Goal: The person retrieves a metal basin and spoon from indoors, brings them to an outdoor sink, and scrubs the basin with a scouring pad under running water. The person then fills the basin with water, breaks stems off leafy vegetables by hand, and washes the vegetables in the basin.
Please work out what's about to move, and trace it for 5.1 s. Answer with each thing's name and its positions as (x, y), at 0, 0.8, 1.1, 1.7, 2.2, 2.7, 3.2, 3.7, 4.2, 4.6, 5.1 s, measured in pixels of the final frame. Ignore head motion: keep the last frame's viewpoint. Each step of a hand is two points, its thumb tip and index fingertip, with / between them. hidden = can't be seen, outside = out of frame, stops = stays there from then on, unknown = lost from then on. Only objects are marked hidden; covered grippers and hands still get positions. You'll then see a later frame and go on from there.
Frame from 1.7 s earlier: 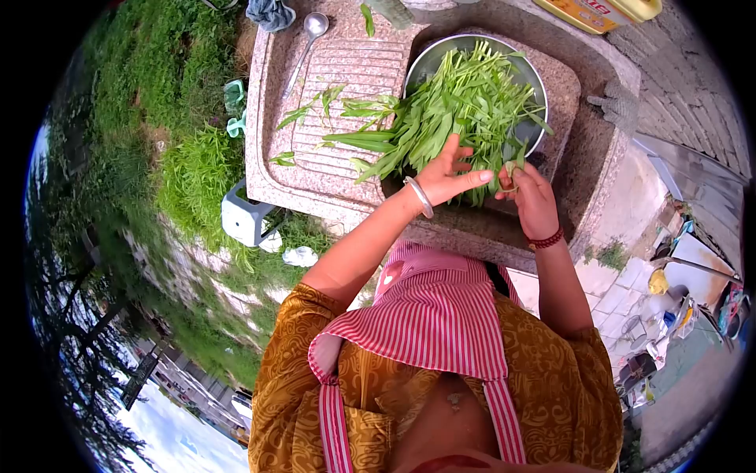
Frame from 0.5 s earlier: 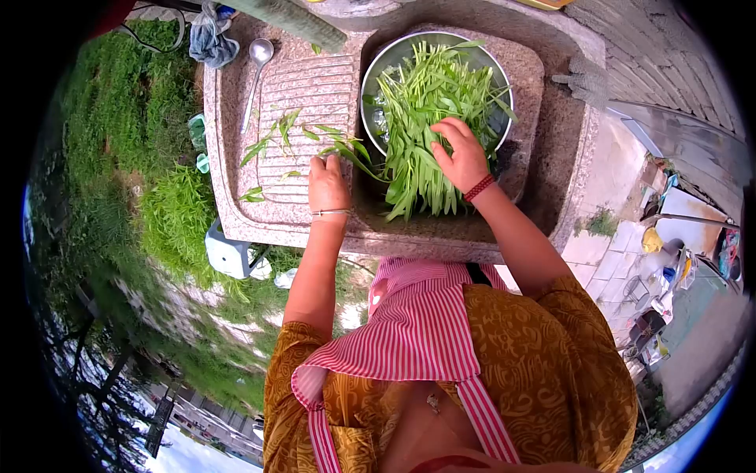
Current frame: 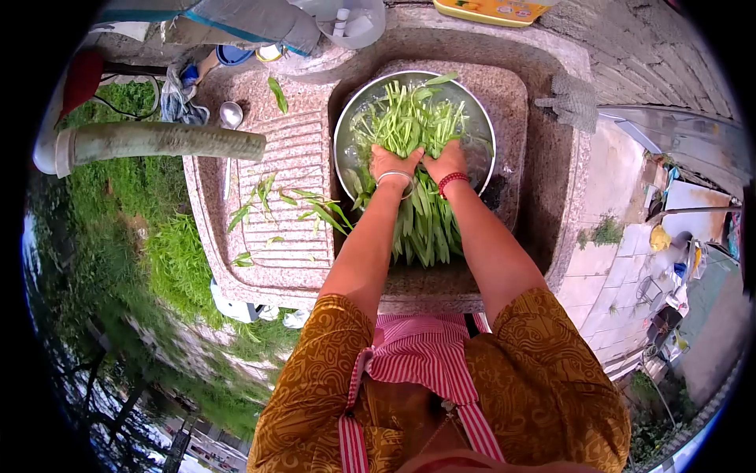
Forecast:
bunch of leafy green vegetables: (416, 160) (415, 166) (414, 169) (413, 170) (402, 177) (405, 164) (403, 175) (400, 174) (413, 170) stops
small green leaf scrap: hidden hidden hidden hidden hidden hidden (323, 212) (329, 224) (335, 237) (240, 222) hidden
left hand: (417, 151)/(377, 146) (392, 169)/(357, 162) (410, 169)/(412, 162) (376, 173)/(373, 157) (384, 182)/(380, 160) (371, 162)/(378, 168) (311, 203)/(311, 191) (192, 303)/(190, 299) (324, 227)/(331, 217) (232, 219)/(227, 213) (323, 232)/(314, 224)
right hand: (422, 155)/(449, 144) (431, 156)/(470, 127) (433, 153)/(455, 127) (451, 149)/(462, 125) (386, 128)/(391, 125) (383, 192)/(381, 183) (392, 175)/(386, 168) (387, 178)/(432, 134) (421, 162)/(417, 150) (407, 152)/(417, 118) (394, 135)/(398, 109)

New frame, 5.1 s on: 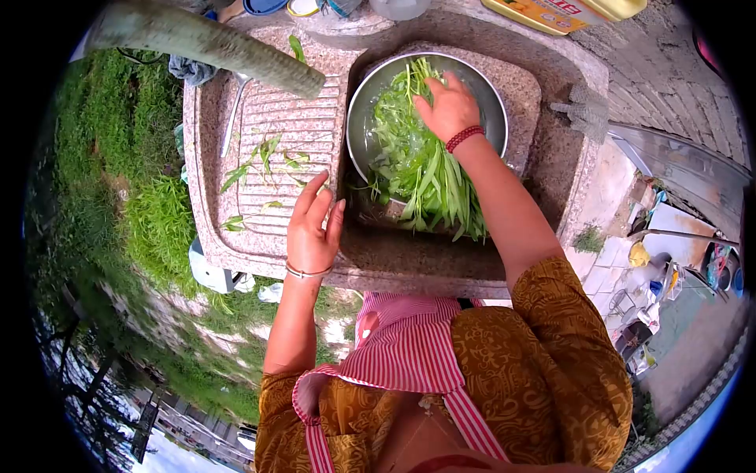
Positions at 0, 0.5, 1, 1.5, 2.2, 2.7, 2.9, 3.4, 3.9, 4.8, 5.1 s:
bunch of leafy green vegetables: (425, 151) (433, 149) (420, 141) (420, 144) (422, 145) (436, 134) (436, 134) (425, 146) (426, 146) (420, 144) (417, 148)
pale green stem piece: hidden hidden hidden hidden hidden (373, 133) (387, 155) (365, 131) (364, 136) (368, 145) (232, 160)
left hand: (334, 199)/(326, 189) (390, 143)/(381, 142) (391, 138)/(381, 124) (414, 165)/(397, 138) (393, 145)/(386, 139) (374, 121)/(381, 133) (366, 118)/(369, 131) (370, 127)/(366, 129) (393, 123)/(382, 137) (376, 142)/(370, 167) (246, 156)/(239, 154)
right hand: (413, 112)/(420, 88) (450, 113)/(468, 105) (456, 151)/(462, 132) (438, 149)/(452, 125) (402, 130)/(405, 125) (397, 158)/(396, 154) (400, 161)/(397, 156) (456, 127)/(460, 116) (447, 141)/(457, 137) (433, 170)/(435, 175) (449, 121)/(465, 106)

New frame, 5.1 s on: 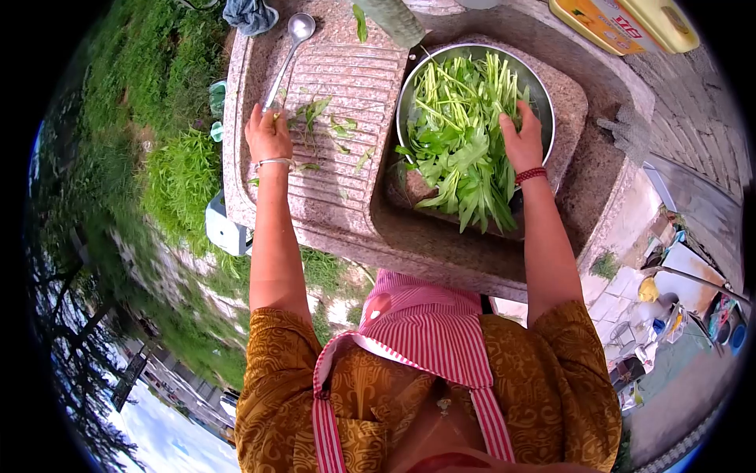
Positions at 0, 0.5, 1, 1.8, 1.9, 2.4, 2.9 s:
bunch of leafy green vegetables: (467, 136) (457, 131) (469, 134) (473, 126) (474, 131) (463, 117) (435, 134)
small clump of loose leaves: (314, 118) (329, 139) hidden hidden hidden hidden hidden
left hand: (291, 114)/(283, 111) (331, 159)/(333, 154) (275, 164)/(256, 154) (459, 139)/(459, 119) (453, 130)/(449, 112) (465, 121)/(476, 124) (427, 128)/(452, 116)
right hand: (502, 115)/(518, 105) (448, 146)/(488, 115) (481, 140)/(485, 127) (473, 121)/(487, 96) (487, 120)/(507, 100) (464, 162)/(476, 126) (538, 152)/(547, 144)

